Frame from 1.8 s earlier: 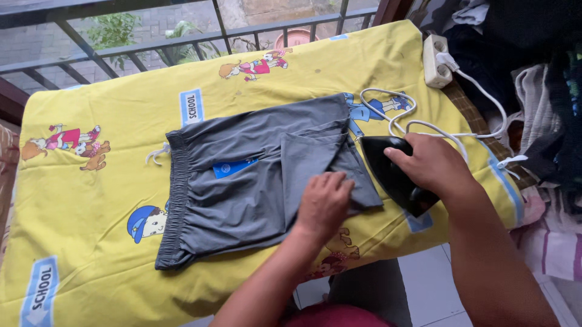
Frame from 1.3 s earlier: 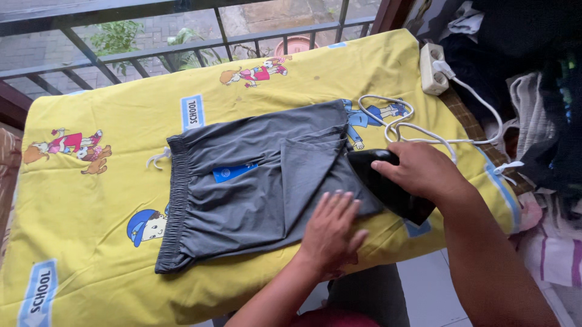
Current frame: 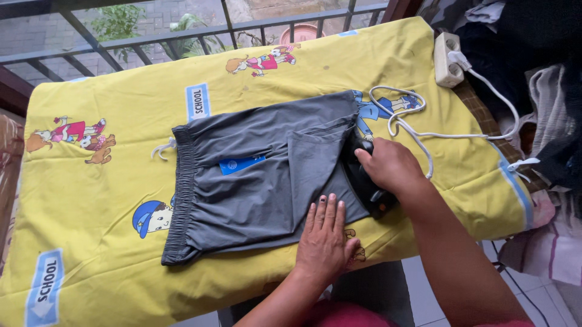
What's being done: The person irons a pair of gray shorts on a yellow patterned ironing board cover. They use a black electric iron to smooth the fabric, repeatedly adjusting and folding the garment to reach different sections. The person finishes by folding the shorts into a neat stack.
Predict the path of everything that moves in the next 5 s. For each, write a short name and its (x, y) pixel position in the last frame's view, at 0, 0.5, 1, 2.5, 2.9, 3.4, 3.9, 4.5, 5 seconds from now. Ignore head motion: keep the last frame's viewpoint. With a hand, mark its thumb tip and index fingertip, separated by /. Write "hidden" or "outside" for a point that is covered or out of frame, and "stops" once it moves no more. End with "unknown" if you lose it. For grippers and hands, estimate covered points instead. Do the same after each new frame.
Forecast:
black electric iron: (367, 176) (364, 180) (368, 192) (314, 194) (293, 209) (266, 227) (236, 240) (230, 244) (296, 217)
left hand: (358, 242)/(343, 203) (356, 245)/(342, 206) (309, 230)/(299, 203) (208, 261)/(217, 251) (201, 265)/(212, 252) (194, 271)/(203, 260) (141, 287)/(148, 273) (186, 264)/(179, 243) (260, 230)/(264, 199)
right hand: (358, 151)/(377, 156) (354, 159)/(372, 164) (359, 191)/(371, 177) (303, 203)/(305, 185) (284, 221)/(288, 203) (255, 239)/(262, 222) (229, 252)/(237, 231) (211, 261)/(223, 243) (286, 226)/(283, 212)

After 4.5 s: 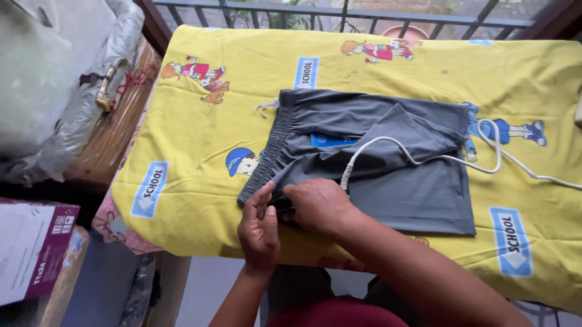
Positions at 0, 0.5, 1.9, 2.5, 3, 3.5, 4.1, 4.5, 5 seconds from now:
black electric iron: (305, 207) (374, 205) (450, 201) (451, 192) (453, 179) (455, 178) (458, 170) (456, 169) (456, 166)
left hand: (270, 208)/(268, 188) (349, 202)/(356, 176) (411, 223)/(410, 181) (436, 225)/(418, 178) (436, 225)/(419, 179) (437, 225)/(419, 179) (394, 130)/(388, 94) (389, 158)/(373, 160) (393, 118)/(378, 96)
right hand: (284, 215)/(299, 204) (362, 210)/(362, 196) (444, 174)/(465, 171) (451, 160)/(464, 152) (451, 143)/(463, 139) (457, 140)/(468, 136) (457, 133)/(467, 130) (459, 133)/(467, 130) (458, 129)/(469, 125)

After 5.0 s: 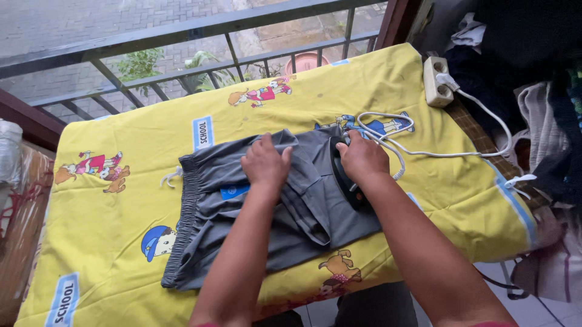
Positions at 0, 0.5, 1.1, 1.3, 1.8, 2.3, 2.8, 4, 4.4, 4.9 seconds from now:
black electric iron: (353, 174) (345, 172) (346, 169) (343, 170) (338, 154) (335, 155) (335, 155) (334, 156) (327, 158) (304, 153)
left hand: (289, 151)/(268, 136) (296, 220)/(292, 210) (258, 142)/(258, 142) (260, 140)/(258, 140) (237, 163)/(229, 150) (212, 168)/(216, 161) (194, 169)/(202, 166) (195, 158)/(197, 156) (214, 158)/(214, 159) (224, 156)/(224, 154)
right hand: (340, 144)/(350, 136) (326, 155)/(337, 140) (325, 158)/(330, 143) (329, 171)/(329, 153) (319, 143)/(327, 132) (320, 144)/(326, 131) (319, 145)/(325, 132) (322, 149)/(324, 134) (313, 159)/(313, 144) (287, 155)/(288, 143)

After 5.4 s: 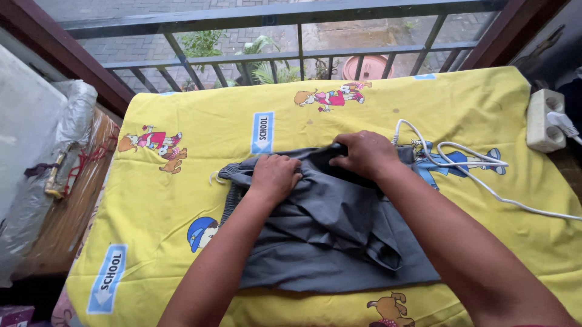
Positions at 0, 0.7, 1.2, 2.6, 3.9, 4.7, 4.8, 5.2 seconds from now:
black electric iron: (351, 164) (341, 165) (323, 163) (294, 160) (319, 159) (391, 161) (393, 161) (405, 192)
left hand: (299, 176)/(298, 166) (276, 147)/(276, 145) (262, 160)/(262, 145) (246, 154)/(247, 145) (288, 140)/(278, 135) (330, 173)/(316, 151) stops
right hand: (332, 161)/(336, 147) (325, 163)/(327, 149) (306, 162)/(309, 148) (280, 164)/(280, 152) (297, 157)/(300, 147) (377, 147)/(385, 135) (376, 148)/(385, 137) (392, 168)/(414, 164)

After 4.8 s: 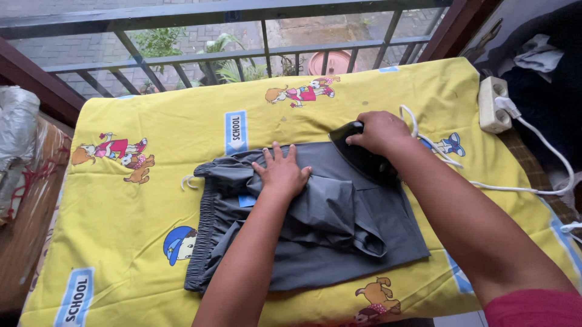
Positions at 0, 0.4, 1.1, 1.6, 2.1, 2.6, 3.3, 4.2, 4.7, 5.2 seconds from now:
black electric iron: (366, 152) (380, 181) (392, 189) (383, 171) (389, 204) (418, 203) (442, 189) (467, 184) (473, 185) (473, 185)
left hand: (308, 168)/(292, 147) (309, 169)/(293, 147) (309, 169)/(292, 147) (310, 168)/(293, 146) (310, 169)/(293, 146) (309, 168)/(293, 145) (325, 200)/(330, 195) (335, 155)/(333, 151) (333, 143)/(331, 138) (330, 138)/(326, 128)
right hand: (350, 140)/(358, 129) (366, 159)/(387, 153) (381, 163)/(401, 160) (373, 143)/(394, 140) (376, 180)/(397, 177) (411, 179)/(432, 176) (441, 163)/(453, 149) (479, 194)/(488, 197) (355, 260)/(382, 224) (415, 219)/(413, 222)

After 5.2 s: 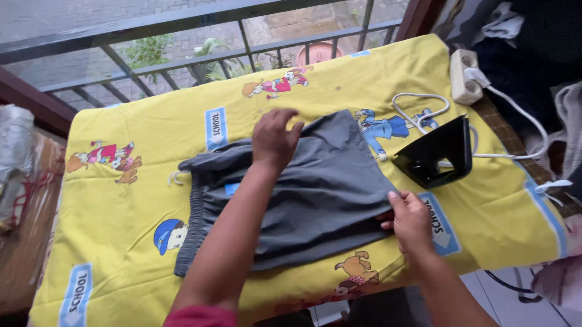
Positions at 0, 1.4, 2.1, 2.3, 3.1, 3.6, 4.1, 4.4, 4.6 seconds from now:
gray shorts: (289, 193) (290, 198) (292, 203) (291, 208) (262, 107) (283, 164) (286, 182) stops
left hand: (301, 123)/(297, 114) (255, 193)/(234, 158) (214, 169)/(214, 146) (211, 171)/(210, 163) (161, 107)/(154, 109) (203, 230)/(212, 221) (230, 259)/(219, 239) (250, 240)/(248, 245) (249, 247)/(249, 251)
right hand: (391, 193)/(390, 197) (324, 192)/(335, 162) (341, 144)/(334, 123) (342, 149)/(342, 141) (377, 70)/(364, 63) (377, 180)/(368, 179) (386, 214)/(374, 203) (385, 211)/(378, 207) (382, 209)/(380, 210)

